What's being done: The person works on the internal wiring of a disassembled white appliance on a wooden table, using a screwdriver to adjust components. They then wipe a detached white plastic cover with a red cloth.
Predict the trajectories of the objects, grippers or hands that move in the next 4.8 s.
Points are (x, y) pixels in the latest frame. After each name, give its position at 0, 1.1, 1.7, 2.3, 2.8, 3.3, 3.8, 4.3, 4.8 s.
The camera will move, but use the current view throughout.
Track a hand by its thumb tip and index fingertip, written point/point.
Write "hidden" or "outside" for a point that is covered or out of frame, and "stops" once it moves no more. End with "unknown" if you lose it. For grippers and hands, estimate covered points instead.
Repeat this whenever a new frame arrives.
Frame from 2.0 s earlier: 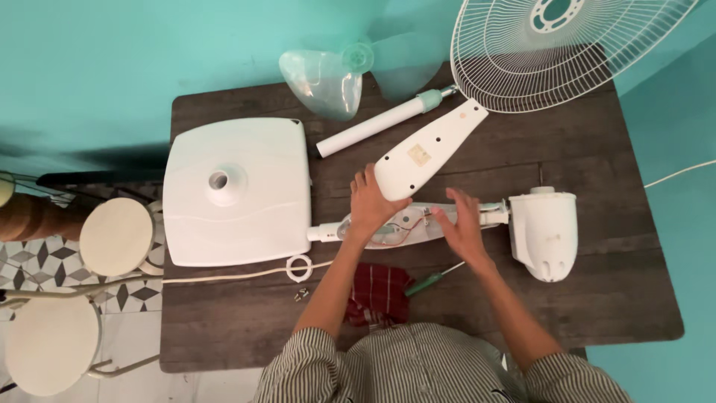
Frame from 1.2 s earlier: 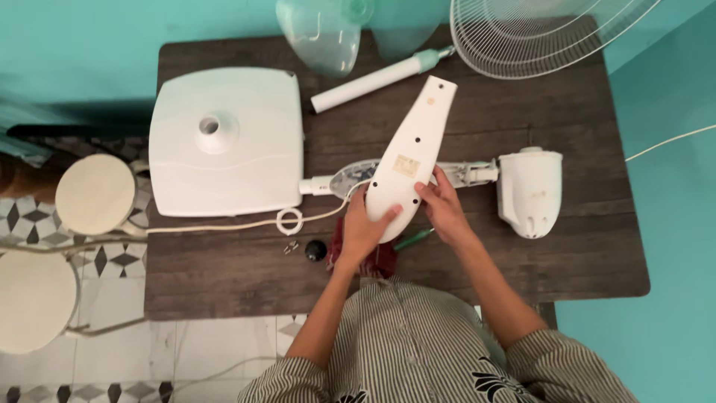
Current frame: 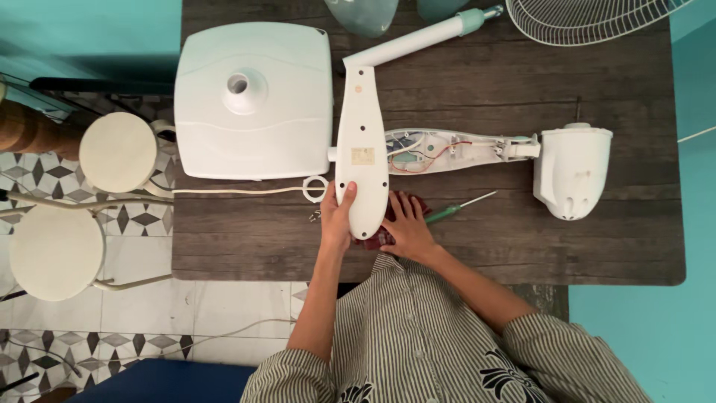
long white plastic cover: (362, 152) (411, 163) (426, 171) (429, 171) (424, 167) (427, 167) (427, 159) (434, 159) (429, 153)
red checked cloth: (394, 224) (462, 163) (451, 149) (461, 124) (452, 132) (455, 133) (449, 146) (462, 144) (450, 158)
left hand: (352, 184)/(353, 178) (395, 193)/(386, 172) (405, 196)/(402, 174) (404, 194)/(404, 175) (400, 190)/(401, 174) (404, 188)/(407, 173) (392, 177)/(402, 170) (387, 172)/(406, 164) (379, 167)/(402, 159)
right hand: (381, 249)/(373, 211) (460, 186)/(470, 155) (424, 174)/(444, 146) (439, 152)/(453, 116) (431, 160)/(444, 124) (434, 164)/(446, 128) (429, 174)/(440, 140) (429, 172)/(441, 138) (422, 187)/(427, 151)

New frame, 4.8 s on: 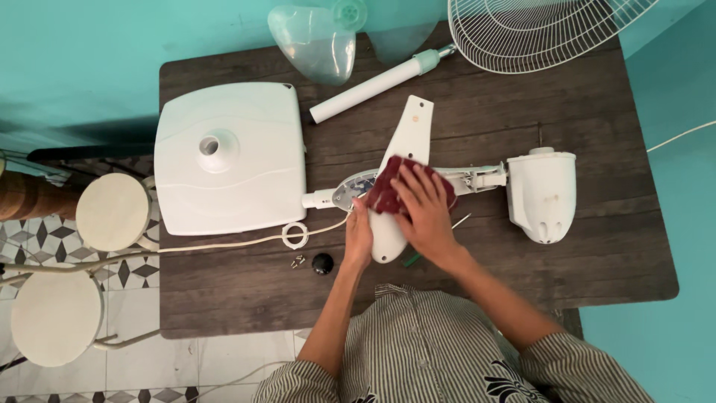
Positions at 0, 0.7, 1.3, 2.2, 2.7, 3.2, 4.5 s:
long white plastic cover: (402, 180) (388, 174) (400, 180) (397, 177) (383, 167) (386, 167) (394, 179)
red checked cloth: (407, 187) (398, 202) (411, 180) (410, 185) (399, 215) (404, 206) (407, 189)
left hand: (356, 199)/(378, 189) (343, 195)/(368, 184) (368, 203)/(378, 189) (365, 200)/(377, 187) (348, 193)/(367, 179) (356, 193)/(368, 179) (368, 203)/(374, 187)
right hand: (397, 214)/(396, 180) (385, 231)/(381, 198) (389, 204)/(398, 164) (388, 210)/(390, 174) (382, 246)/(374, 210) (388, 235)/(387, 200) (396, 211)/(403, 175)

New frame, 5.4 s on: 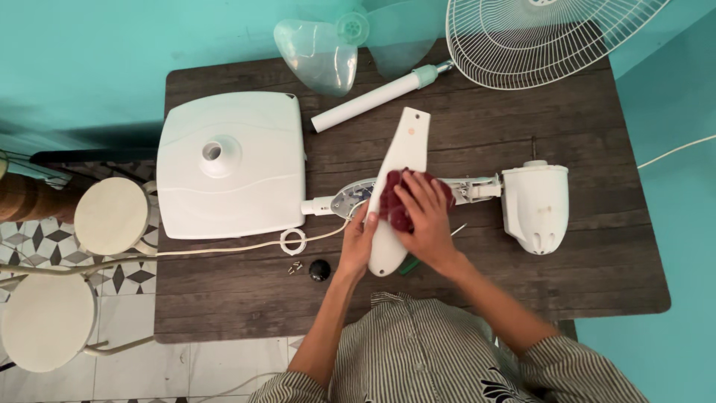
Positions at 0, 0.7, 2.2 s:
long white plastic cover: (398, 193) (403, 199) (404, 208)
red checked cloth: (412, 199) (417, 195) (424, 169)
left hand: (374, 213)/(377, 198) (383, 221)/(382, 203) (388, 231)/(385, 209)
right hand: (395, 221)/(399, 187) (396, 216)/(404, 181) (413, 190)/(427, 154)

